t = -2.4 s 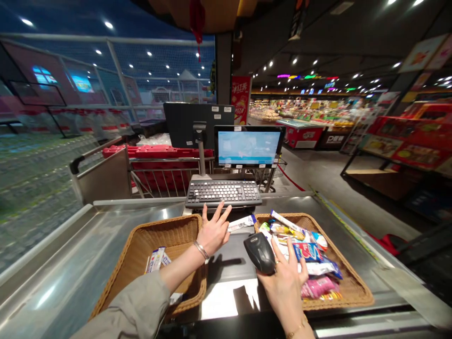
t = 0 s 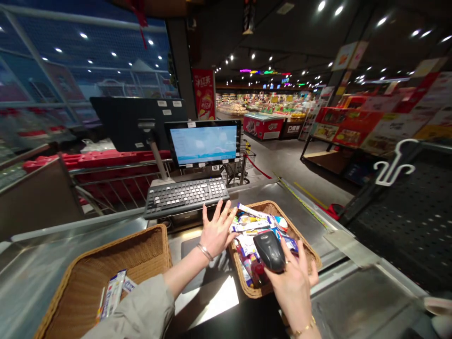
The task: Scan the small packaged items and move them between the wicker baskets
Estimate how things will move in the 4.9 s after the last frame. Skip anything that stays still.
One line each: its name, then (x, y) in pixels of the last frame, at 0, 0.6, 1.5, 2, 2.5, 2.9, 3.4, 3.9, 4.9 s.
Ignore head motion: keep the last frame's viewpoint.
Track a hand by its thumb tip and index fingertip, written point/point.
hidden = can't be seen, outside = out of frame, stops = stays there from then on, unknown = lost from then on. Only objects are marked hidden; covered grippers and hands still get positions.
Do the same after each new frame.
black handheld barcode scanner: (270, 250) (234, 248) (196, 262) (185, 270) (186, 269) (187, 269) (192, 267) (198, 264) (206, 264)
small yellow candy tube: (100, 304) (100, 304) (100, 304) (100, 304) (100, 304) (100, 304) (100, 304) (121, 287) (128, 281)
left hand: (238, 233)/(237, 209) (196, 248)/(187, 225) (126, 277)/(121, 257) (104, 291)/(104, 270) (107, 305)/(116, 301) (111, 319)/(121, 316) (113, 319)/(121, 316) (141, 283)/(142, 278) (149, 282)/(142, 279)
right hand: (267, 258)/(272, 252) (235, 258)/(236, 247) (199, 275)/(199, 267) (183, 280)/(190, 277) (183, 282)/(192, 275) (183, 281)/(192, 272) (190, 277)/(198, 272) (197, 275)/(202, 272) (204, 275)/(208, 269)

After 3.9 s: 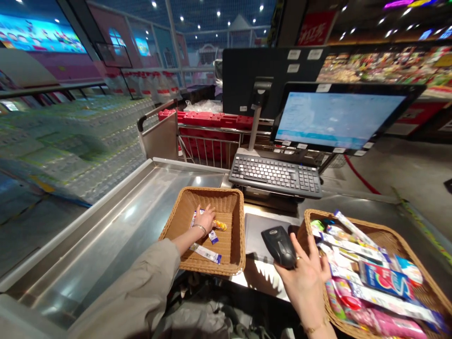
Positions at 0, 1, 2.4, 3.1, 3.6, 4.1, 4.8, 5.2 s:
black handheld barcode scanner: (279, 246) (287, 251) (286, 240) (295, 234) (298, 234) (298, 236) (313, 241) (340, 249)
small yellow candy tube: (218, 225) (220, 222) (240, 199) (275, 197) (279, 197) (278, 197) (287, 198) (309, 206)
left hand: (215, 224)/(216, 221) (219, 226)/(214, 221) (235, 202)/(234, 201) (266, 200)/(264, 201) (270, 200)/(269, 201) (271, 200)/(271, 201) (279, 200)/(278, 204) (298, 207)/(296, 210)
right hand: (279, 256)/(281, 255) (286, 261)/(288, 256) (290, 254)/(289, 242) (301, 250)/(298, 239) (304, 250)/(301, 237) (304, 253)/(300, 240) (317, 257)/(316, 245) (337, 259)/(346, 250)

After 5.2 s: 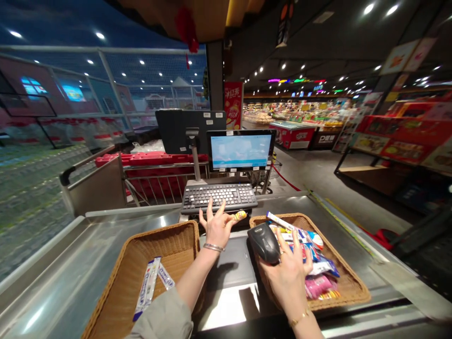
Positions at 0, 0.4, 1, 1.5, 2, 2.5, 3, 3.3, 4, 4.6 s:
black handheld barcode scanner: (264, 243) (289, 245) (330, 256) (343, 263) (339, 262) (314, 251) (268, 244) (241, 249) (216, 262) (222, 261)
small yellow candy tube: (239, 217) (255, 222) (278, 236) (282, 251) (279, 283) stops
white and blue stick packet: (153, 281) (153, 281) (153, 281) (153, 281) (153, 281) (153, 281) (153, 281) (153, 281) (153, 281) (151, 292)
left hand: (234, 220)/(234, 223) (251, 224)/(250, 226) (274, 235)/(275, 237) (286, 254)/(287, 255) (283, 273)/(287, 278) (268, 259)/(273, 248) (203, 245)/(209, 234) (173, 256)/(179, 242) (153, 274)/(162, 260) (160, 271)/(165, 276)
right hand: (263, 252)/(268, 242) (285, 252)/(290, 246) (326, 264)/(332, 259) (339, 271)/(342, 271) (335, 269)/(338, 271) (313, 258)/(320, 247) (267, 250)/(273, 237) (243, 259)/(244, 249) (218, 272)/(221, 268) (222, 271)/(226, 271)

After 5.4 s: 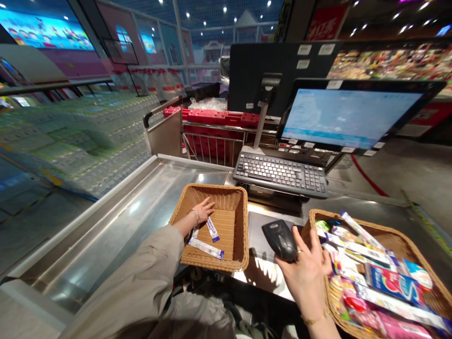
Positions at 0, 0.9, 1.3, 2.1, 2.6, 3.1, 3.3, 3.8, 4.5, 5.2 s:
black handheld barcode scanner: (280, 239) (280, 241) (281, 242) (277, 238) (283, 235) (283, 234) (284, 235) (283, 237) (292, 241) (325, 251)
white and blue stick packet: (198, 226) (221, 218) (222, 219) (224, 205) (257, 203) (261, 204) (261, 203) (262, 204) (270, 204) (296, 207)
left hand: (207, 221)/(210, 225) (217, 224)/(216, 217) (217, 220)/(216, 219) (218, 211)/(216, 210) (248, 206)/(246, 208) (252, 206)/(250, 208) (252, 206)/(250, 208) (254, 207)/(251, 209) (260, 207)/(258, 209) (287, 210)/(284, 210)
right hand: (280, 249)/(282, 251) (280, 251)/(282, 250) (282, 251)/(282, 250) (281, 250)/(281, 242) (288, 250)/(284, 239) (290, 252)/(285, 240) (290, 251)/(285, 237) (288, 253)/(283, 242) (298, 258)/(294, 246) (327, 267)/(326, 253)

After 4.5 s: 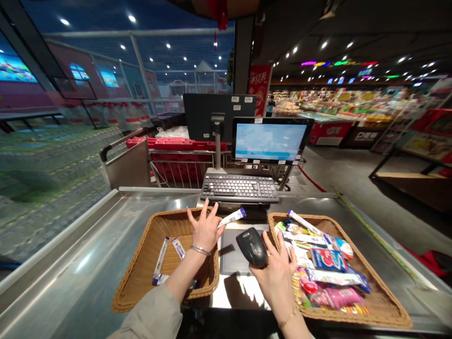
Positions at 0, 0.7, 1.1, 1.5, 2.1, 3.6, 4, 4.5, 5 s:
black handheld barcode scanner: (252, 247) (276, 248) (299, 252) (330, 260) (370, 276) (275, 245) (252, 247) stops
white and blue stick packet: (232, 218) (253, 215) (274, 218) (294, 224) (314, 233) (306, 239) stops
left hand: (223, 222)/(222, 225) (244, 220)/(242, 220) (265, 220)/(263, 220) (285, 221)/(284, 223) (304, 236)/(305, 233) (209, 224)/(216, 214) (209, 248)/(211, 234) (224, 260)/(226, 242) (190, 249)/(194, 251)
right hand: (258, 261)/(254, 251) (279, 261)/(278, 250) (297, 261)/(301, 251) (326, 267)/(331, 260) (367, 282)/(366, 281) (276, 254)/(277, 244) (253, 258)/(254, 252) stops

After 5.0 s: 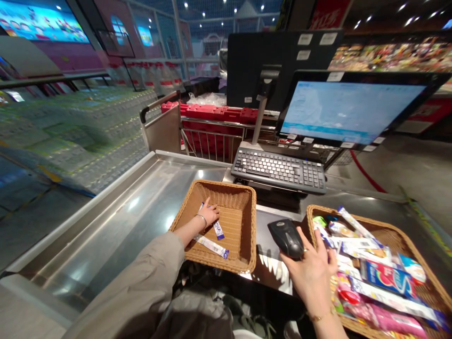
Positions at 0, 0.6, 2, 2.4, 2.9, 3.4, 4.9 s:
white and blue stick packet: (218, 228) (222, 221) (228, 224) (228, 218) (233, 207) (256, 204) (282, 207)
left hand: (214, 217)/(218, 220) (217, 213)/(218, 217) (217, 220)/(218, 219) (217, 215)/(220, 214) (219, 209)/(221, 207) (235, 206)/(235, 203) (252, 207)/(250, 205)
right hand: (285, 248)/(288, 239) (287, 250)/(291, 240) (290, 252)/(293, 242) (288, 251)/(291, 249) (285, 250)/(287, 250) (287, 250)/(285, 243) (285, 250)/(282, 240)

